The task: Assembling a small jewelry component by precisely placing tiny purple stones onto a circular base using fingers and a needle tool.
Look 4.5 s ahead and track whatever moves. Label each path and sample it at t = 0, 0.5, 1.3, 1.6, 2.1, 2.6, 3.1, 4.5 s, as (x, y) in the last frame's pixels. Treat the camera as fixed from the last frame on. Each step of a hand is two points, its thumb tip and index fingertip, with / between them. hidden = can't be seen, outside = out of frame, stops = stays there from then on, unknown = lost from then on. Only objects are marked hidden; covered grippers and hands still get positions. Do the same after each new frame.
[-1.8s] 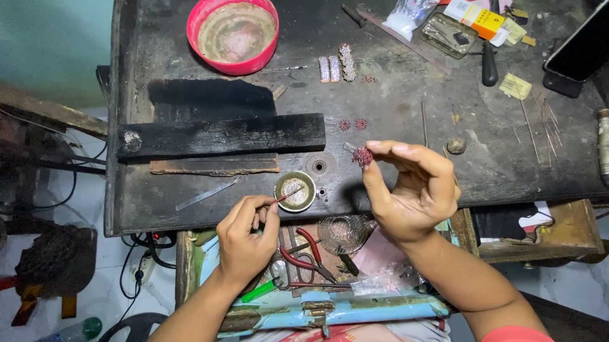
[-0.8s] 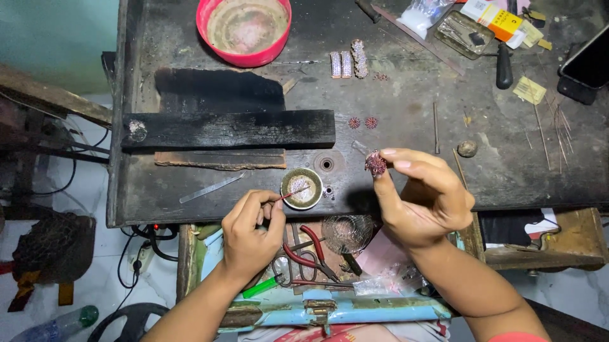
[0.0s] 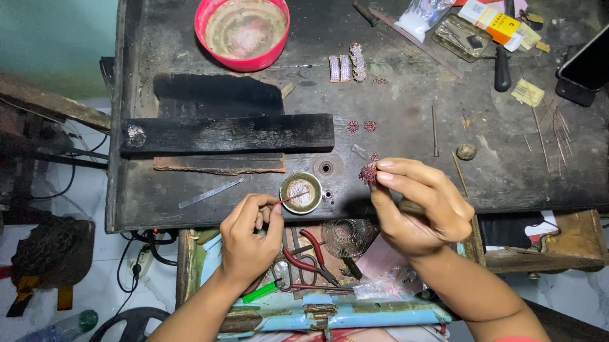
round purple-red jewelry component: (368, 174) (367, 177) (361, 192) (366, 197) (369, 200) (390, 183) (387, 182) (355, 184)
left hand: (274, 206)/(277, 204) (275, 206)/(277, 202) (303, 233)/(305, 217) (328, 211)/(326, 198) (331, 217)/(329, 204) (292, 219)/(280, 183) (283, 207)/(279, 193) (271, 202)/(276, 201)
right hand: (365, 172)/(380, 179) (364, 176)/(380, 181) (369, 197)/(379, 194) (374, 204)/(381, 197) (375, 207)/(386, 200) (393, 187)/(407, 184) (391, 188)/(401, 181) (358, 190)/(367, 180)

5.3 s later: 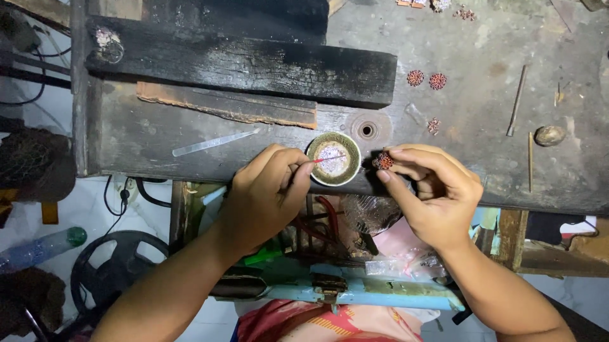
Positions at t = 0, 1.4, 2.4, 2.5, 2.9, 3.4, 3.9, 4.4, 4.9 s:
round purple-red jewelry component: (383, 161) (377, 164) (375, 171) stops
red-handled needle tool: (327, 159) (329, 164) (338, 179) (339, 179) (344, 181) (345, 183) (346, 183) (347, 184) (333, 176)
left hand: (308, 165)/(308, 168) (308, 171)/(306, 175) (315, 192)/(314, 186) (316, 193)/(316, 185) (321, 195)/(319, 187) (324, 199)/(322, 189) (326, 198)/(323, 189) (328, 199)/(322, 193) (312, 185)/(313, 187)
right hand: (381, 172)/(394, 158) (377, 172)/(387, 159) (373, 179)/(383, 166) (372, 180)/(382, 166) (371, 180)/(381, 171) (370, 182)/(380, 174) (369, 182)/(379, 175) (369, 181)/(379, 174) (372, 178)/(382, 170)

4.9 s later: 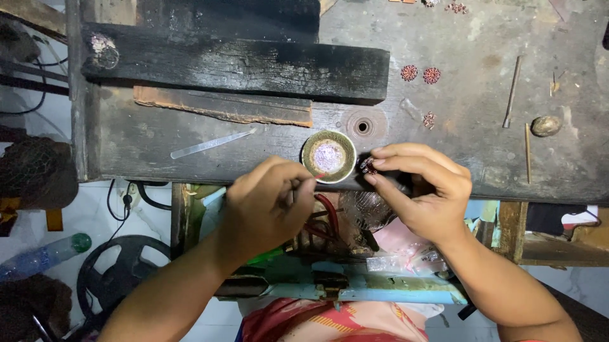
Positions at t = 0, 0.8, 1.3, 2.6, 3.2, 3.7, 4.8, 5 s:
red-handled needle tool: (328, 173) (324, 163) (325, 164) (342, 179) (340, 180) (340, 181) (328, 172) (325, 165)
left hand: (308, 183)/(309, 184) (303, 167)/(301, 180) (302, 168)/(298, 180) (323, 193)/(320, 187) (321, 192)/(319, 191) (327, 191)/(326, 192) (310, 178)/(308, 187) (302, 169)/(302, 184)

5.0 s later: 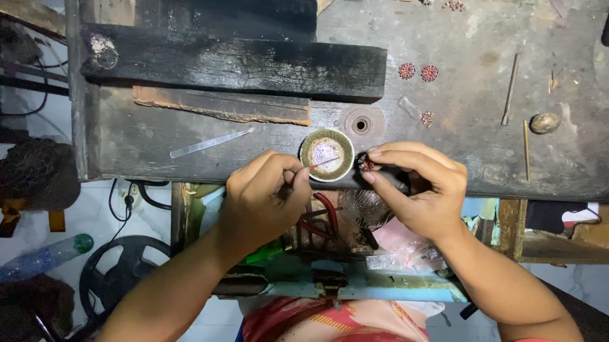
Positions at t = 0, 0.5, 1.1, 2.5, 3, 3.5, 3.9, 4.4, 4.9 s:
red-handled needle tool: (323, 162) (323, 162) (325, 163) (337, 177) (337, 177) (338, 178) (337, 178) (331, 178) (322, 163)
left hand: (300, 167)/(300, 182) (302, 165)/(299, 182) (305, 167)/(302, 183) (320, 184)/(317, 189) (321, 183)/(319, 186) (324, 184)/(322, 187) (322, 185)/(321, 187) (319, 187)/(314, 191) (302, 168)/(298, 184)

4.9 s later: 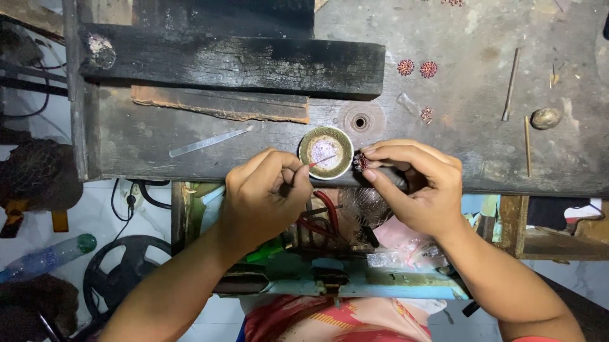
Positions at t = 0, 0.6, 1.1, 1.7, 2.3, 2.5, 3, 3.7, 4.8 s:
red-handled needle tool: (321, 161) (320, 157) (333, 175) (336, 174) (336, 175) (337, 175) (336, 175) (315, 153) (320, 151)
left hand: (301, 166)/(297, 182) (300, 162)/(296, 177) (315, 178)/(313, 190) (319, 179)/(317, 184) (319, 182)/(317, 187) (318, 183)/(318, 189) (317, 182)/(316, 190) (291, 150)/(299, 151) (297, 150)/(304, 153)

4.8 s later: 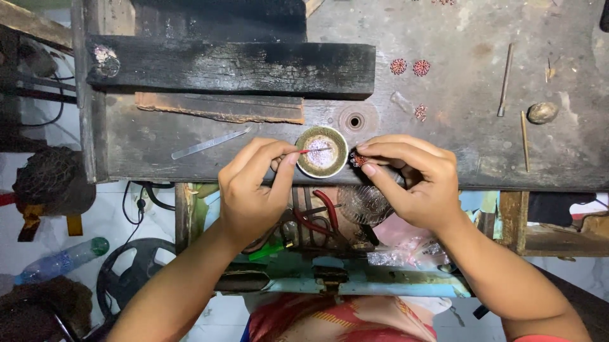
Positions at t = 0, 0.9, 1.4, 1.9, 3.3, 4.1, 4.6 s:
red-handled needle tool: (314, 150) (316, 155) (316, 157) (315, 156) (327, 169) stops
left hand: (292, 150)/(298, 152) (295, 152)/(302, 156) (295, 152)/(301, 158) (293, 152)/(301, 159) (307, 171)/(311, 168) stops

